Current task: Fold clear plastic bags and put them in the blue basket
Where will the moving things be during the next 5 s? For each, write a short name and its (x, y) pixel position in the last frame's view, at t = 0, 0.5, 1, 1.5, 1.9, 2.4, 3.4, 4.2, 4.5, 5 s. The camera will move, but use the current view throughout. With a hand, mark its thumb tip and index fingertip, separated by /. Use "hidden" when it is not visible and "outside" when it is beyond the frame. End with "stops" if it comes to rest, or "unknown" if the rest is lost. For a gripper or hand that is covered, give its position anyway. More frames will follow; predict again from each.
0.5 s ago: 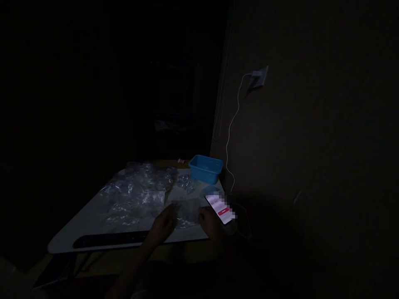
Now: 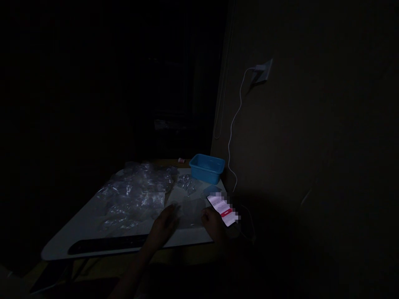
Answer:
left hand: (176, 218)/(178, 207) (178, 219)/(181, 211) (178, 220)/(182, 215) (172, 222)/(179, 215) (171, 220)/(178, 216) (194, 217)/(195, 207) (183, 219)/(180, 207) (184, 218)/(180, 206) (184, 219)/(180, 207) (181, 216)/(183, 204)
right hand: (206, 217)/(200, 214) (205, 216)/(201, 211) (205, 217)/(201, 212) (205, 217)/(201, 213) (205, 216)/(201, 213) (205, 217)/(201, 213) (184, 224)/(187, 209) (190, 217)/(193, 205) stops

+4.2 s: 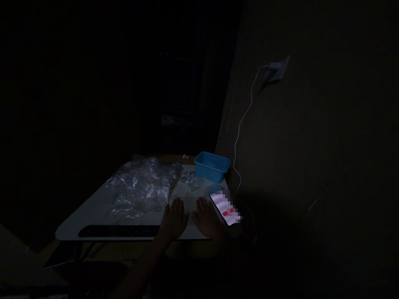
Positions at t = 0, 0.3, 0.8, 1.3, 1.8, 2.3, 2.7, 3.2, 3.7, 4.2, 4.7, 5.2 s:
clear plastic bag: (190, 208) (190, 208) (191, 209) (190, 208) (189, 207) (192, 207) (191, 206) (192, 209) (190, 207) (191, 205) (197, 205) (189, 211)
left hand: (187, 213)/(184, 201) (187, 213)/(183, 202) (184, 211)/(187, 199) (186, 211)/(184, 200) (185, 212)/(184, 200) (186, 211)/(185, 199) (184, 209)/(184, 199) (180, 213)/(188, 203) (190, 221)/(195, 219) (191, 218)/(196, 215) (191, 209)/(194, 209) (185, 200)/(187, 201)

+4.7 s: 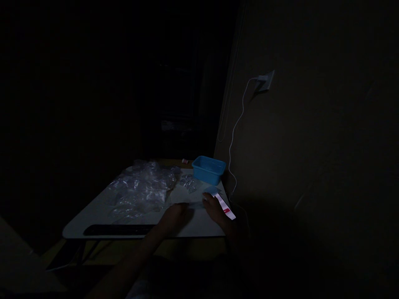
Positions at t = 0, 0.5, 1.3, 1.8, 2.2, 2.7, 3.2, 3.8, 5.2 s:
clear plastic bag: (194, 205) (186, 211) (186, 207) (187, 210) (187, 210) (188, 214) (186, 214) (187, 215) (186, 207)
left hand: (188, 209)/(191, 209) (183, 200)/(184, 201) (178, 202)/(177, 209) (178, 207)/(180, 207) (177, 204)/(179, 206) (174, 210)/(175, 212) (173, 205)/(172, 206) (178, 202)/(176, 207) (173, 215)/(176, 212)
right hand: (204, 198)/(201, 193) (197, 201)/(196, 203) (198, 201)/(197, 204) (197, 203)/(197, 206) (198, 206)/(197, 206) (197, 208)/(199, 209) (199, 204)/(199, 201) (198, 203)/(199, 209) (194, 214)/(192, 213)

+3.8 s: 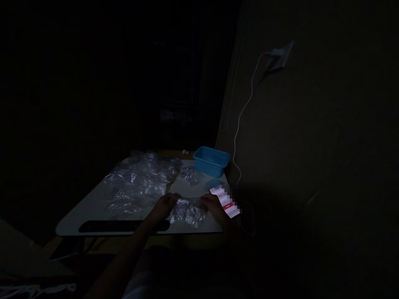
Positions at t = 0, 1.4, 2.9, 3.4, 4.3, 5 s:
clear plastic bag: (188, 210) (187, 201) (188, 200) (188, 200) (185, 199) (182, 199)
left hand: (179, 197)/(176, 202) (173, 209)/(177, 207) stops
right hand: (200, 198)/(201, 203) (195, 208)/(194, 208) (182, 216)/(177, 208) (183, 216)/(178, 209) (185, 208)/(178, 203) (182, 199)/(178, 195)

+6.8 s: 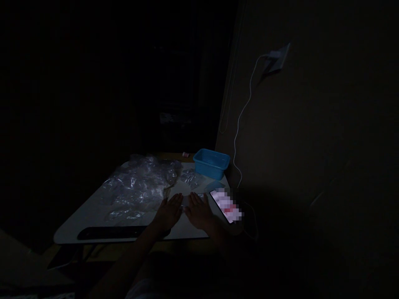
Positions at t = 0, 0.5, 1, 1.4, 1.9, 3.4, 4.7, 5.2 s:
clear plastic bag: (187, 200) (191, 202) (192, 202) (192, 202) (192, 201) (190, 201) (187, 210) (179, 200)
left hand: (180, 208)/(184, 198) (181, 207)/(184, 197) (180, 208)/(184, 197) (181, 208)/(184, 198) (183, 208)/(185, 197) (182, 207)/(183, 197) (179, 201)/(182, 197) (173, 196)/(174, 199)
right hand: (185, 208)/(188, 196) (196, 204)/(199, 194) (199, 203)/(204, 192) (199, 202)/(205, 191) (201, 202)/(206, 193) (196, 200)/(200, 191) (193, 201)/(188, 202) (187, 191)/(185, 193)

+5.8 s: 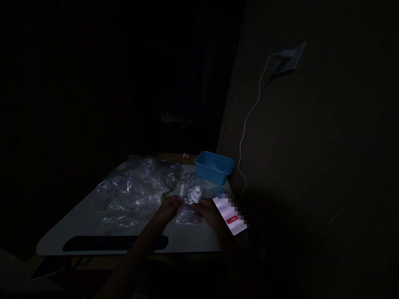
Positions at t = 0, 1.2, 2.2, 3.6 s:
left hand: (185, 200)/(184, 204) (182, 203)/(183, 204) (183, 211)/(186, 198) (183, 215)/(187, 202)
right hand: (193, 204)/(195, 209) (199, 200)/(196, 198) (199, 206)/(196, 195) (181, 213)/(183, 201)

